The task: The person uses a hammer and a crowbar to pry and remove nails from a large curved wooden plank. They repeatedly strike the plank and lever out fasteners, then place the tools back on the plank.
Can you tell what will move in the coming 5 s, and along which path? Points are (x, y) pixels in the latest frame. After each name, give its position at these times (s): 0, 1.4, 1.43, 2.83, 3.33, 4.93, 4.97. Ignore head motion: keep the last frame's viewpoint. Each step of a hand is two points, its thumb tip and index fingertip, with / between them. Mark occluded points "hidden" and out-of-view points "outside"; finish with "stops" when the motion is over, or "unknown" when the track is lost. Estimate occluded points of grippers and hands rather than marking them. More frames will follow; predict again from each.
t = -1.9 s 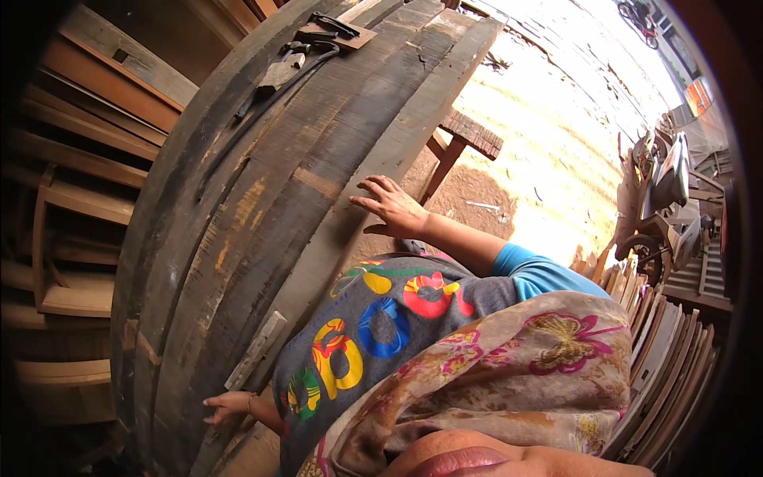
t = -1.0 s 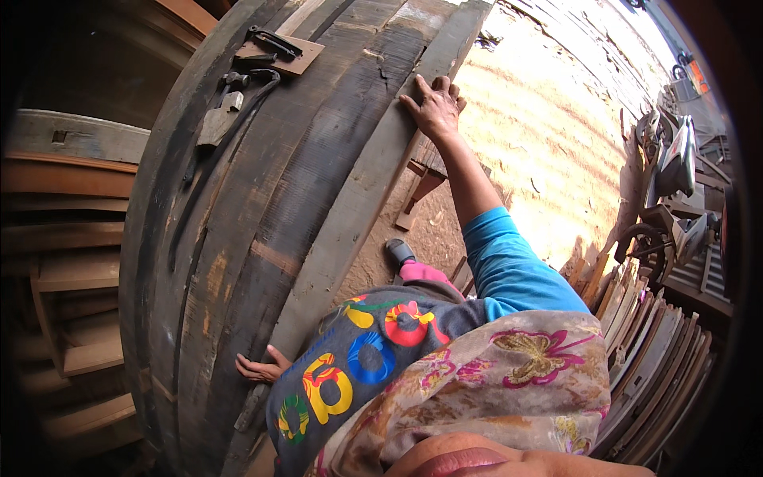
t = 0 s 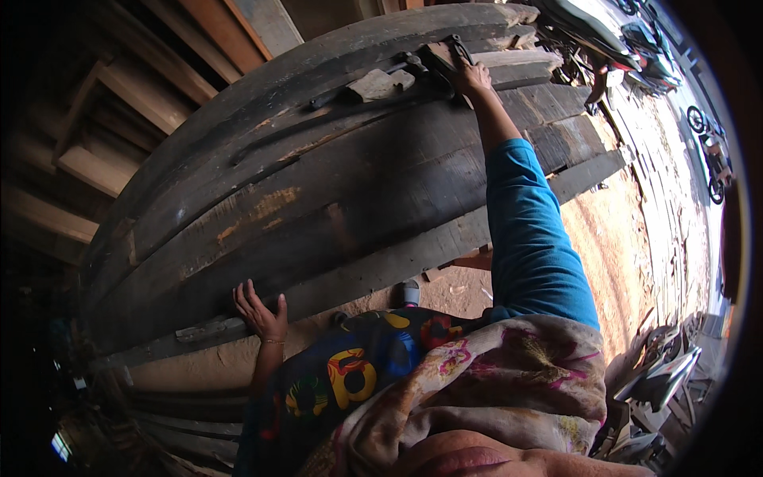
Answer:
black crowbar: (328, 117) (328, 117) (328, 117) (351, 110) (320, 119) (369, 284) (369, 276)
black pincers: (460, 52) (365, 148) (364, 147) hidden (372, 175) stops
left hand: (283, 293)/(250, 279) (262, 358)/(250, 352) (257, 362)/(247, 358) (249, 387)/(240, 384) (252, 382)/(243, 379) (180, 325)/(173, 318) (177, 324)/(173, 317)
right hand: (454, 69)/(464, 61) (389, 150)/(391, 140) (390, 149)/(393, 143) (315, 130)/(308, 113) (279, 140)/(292, 127) (424, 317)/(450, 313) (427, 307)/(452, 303)

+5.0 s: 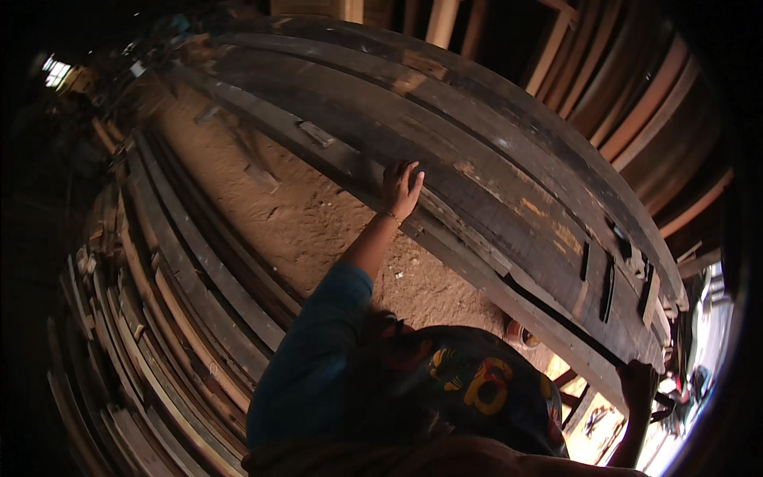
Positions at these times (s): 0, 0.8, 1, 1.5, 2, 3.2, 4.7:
black crowbar: (581, 330) (522, 334) (528, 369) (559, 347) (558, 344) (522, 339) (491, 295)
long wooden strip with nails: (459, 229) (459, 229) (459, 229) (459, 229) (459, 229) (459, 229) (459, 204)
left hand: (423, 175)/(415, 163) (421, 176)/(406, 172) (416, 175)/(403, 169) (416, 175)/(404, 169) (416, 178)/(404, 173) (412, 175)/(403, 168) (425, 197)/(422, 187)
right hand: (621, 368)/(630, 374) (555, 360)/(566, 367) (559, 381)/(570, 383) (595, 389)/(603, 397) (586, 374)/(591, 382) (557, 377)/(563, 384) (523, 337)/(534, 344)

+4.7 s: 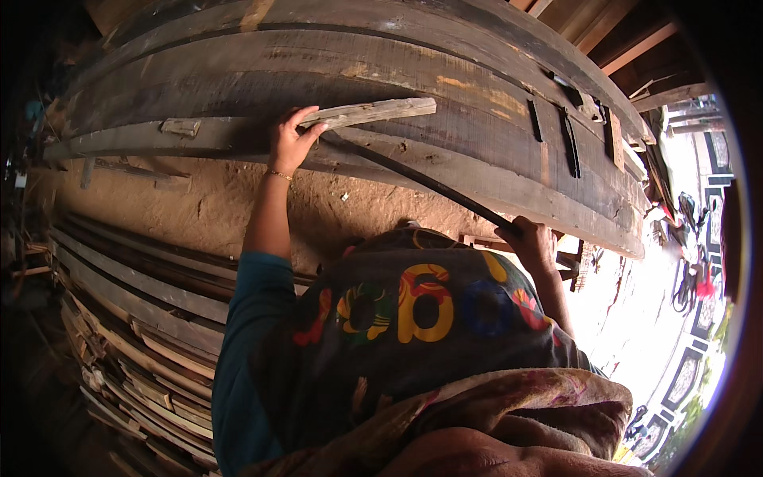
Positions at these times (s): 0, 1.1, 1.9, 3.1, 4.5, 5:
black crowbar: (447, 192) (384, 53) (403, 69) stops
ball-peen hammer: (571, 94) (571, 94) (571, 94) (568, 88) (566, 249) (556, 217)
long wooden strip with nails: (367, 113) (293, 125) (494, 110) (418, 119) (470, 191) (476, 190)
left hand: (325, 123)/(317, 112) (249, 191)/(268, 188) (480, 177)/(479, 161) (404, 180)/(398, 175) (436, 191)/(426, 210) (437, 193)/(423, 206)
right hand: (501, 232)/(515, 234) (414, 73)/(411, 40) (510, 182)/(506, 177) (557, 74)/(562, 80) (529, 276)/(534, 269) (527, 250)/(531, 249)

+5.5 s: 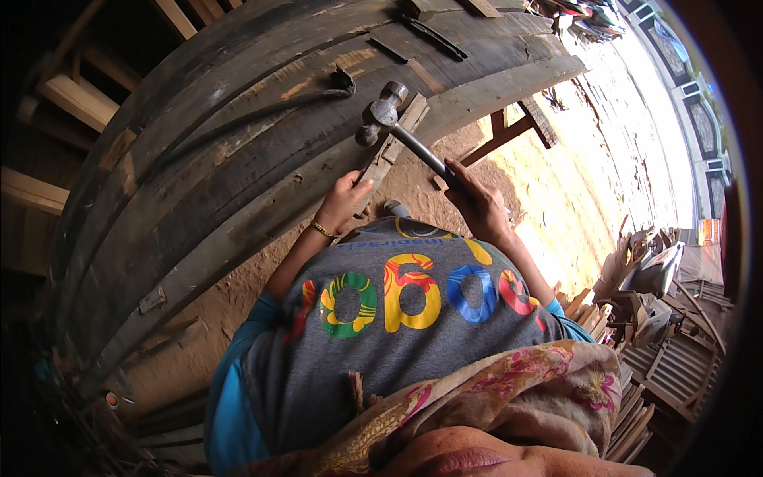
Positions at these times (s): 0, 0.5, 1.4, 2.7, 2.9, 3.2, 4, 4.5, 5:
ball-peen hammer: (411, 143) (449, 112) (440, 115) (374, 58) stops
long wooden strip with nails: (391, 149) (406, 122) (422, 114) (389, 125) (420, 149) (497, 174) hidden hidden hidden
left hand: (370, 178)/(372, 182) (388, 162)/(380, 140) (392, 152)/(379, 134) (363, 140)/(360, 144) (376, 147)/(364, 122) (370, 155)/(346, 119) (350, 172)/(330, 142) (366, 178)/(340, 146) (543, 251)/(538, 226)
right hand: (448, 195)/(449, 163) (475, 171)/(478, 138) (486, 127)/(464, 109) (406, 128)/(389, 102) (446, 157)/(453, 140) (486, 188)/(498, 191) (436, 116)/(437, 129) (428, 204)/(433, 207) (474, 214)/(479, 208)

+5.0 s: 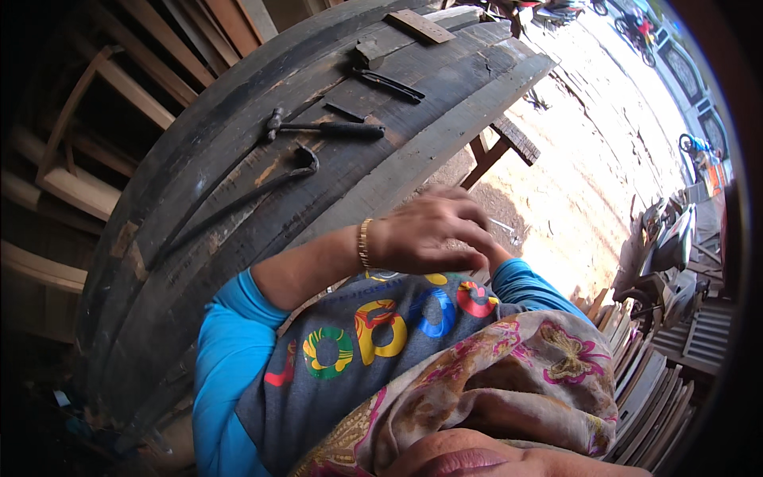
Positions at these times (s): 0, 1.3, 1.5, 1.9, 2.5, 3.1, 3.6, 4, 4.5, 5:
black crowbar: (234, 206) (234, 206) (234, 206) (234, 206) (230, 213) (218, 283) (181, 380) (212, 397) (200, 435) (187, 438)
ball-peen hammer: (322, 128) (306, 130) (308, 129) (312, 131) (258, 173) stops
left hand: (478, 273)/(484, 247) (307, 338)/(303, 336) (376, 378)/(376, 380) (413, 382)/(417, 381) (344, 374)/(348, 369) (385, 403)/(386, 400) (330, 403)/(332, 400) (356, 386)/(360, 384) (220, 357)/(226, 360) (209, 350)/(216, 357)
right hand: (469, 246)/(474, 238) (332, 124)/(326, 109) (334, 128)/(329, 117) (335, 130)/(331, 117) (275, 190)/(267, 177) (265, 210)/(269, 203) (192, 286)/(192, 273) (267, 302)/(256, 293) (242, 335)/(230, 323) (218, 335)/(207, 324)

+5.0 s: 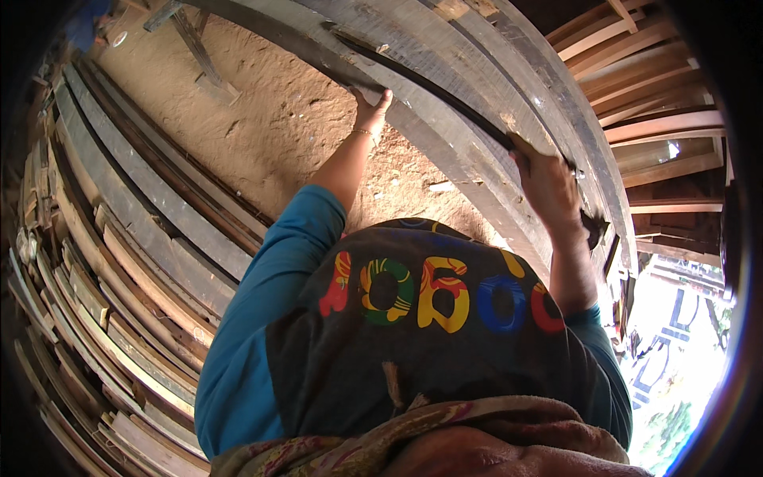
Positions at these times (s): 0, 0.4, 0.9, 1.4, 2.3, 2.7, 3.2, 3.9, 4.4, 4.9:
black crowbar: (465, 111) (439, 116) (520, 68) (554, 74) stops
short wooden block: (359, 37) (359, 37) (359, 37) (359, 37) (465, 243) (384, 289) (523, 268) hidden hidden hidden
left hand: (389, 90)/(349, 89) (392, 95)/(347, 90) (382, 103)/(335, 97) (367, 109)/(324, 103) (411, 115)/(433, 87) (452, 123)/(476, 92) (435, 127)/(469, 82) (448, 147)/(483, 96) (407, 102)/(420, 85) (261, 57)/(259, 47)
right hand: (512, 157)/(509, 138) (478, 187)/(476, 173) (509, 157)/(508, 150) (455, 68)/(470, 58) (451, 245)/(454, 255) (389, 289)/(385, 288) (514, 266)/(510, 266) (333, 308)/(330, 311) (464, 262)/(459, 266) (399, 167)/(403, 172)

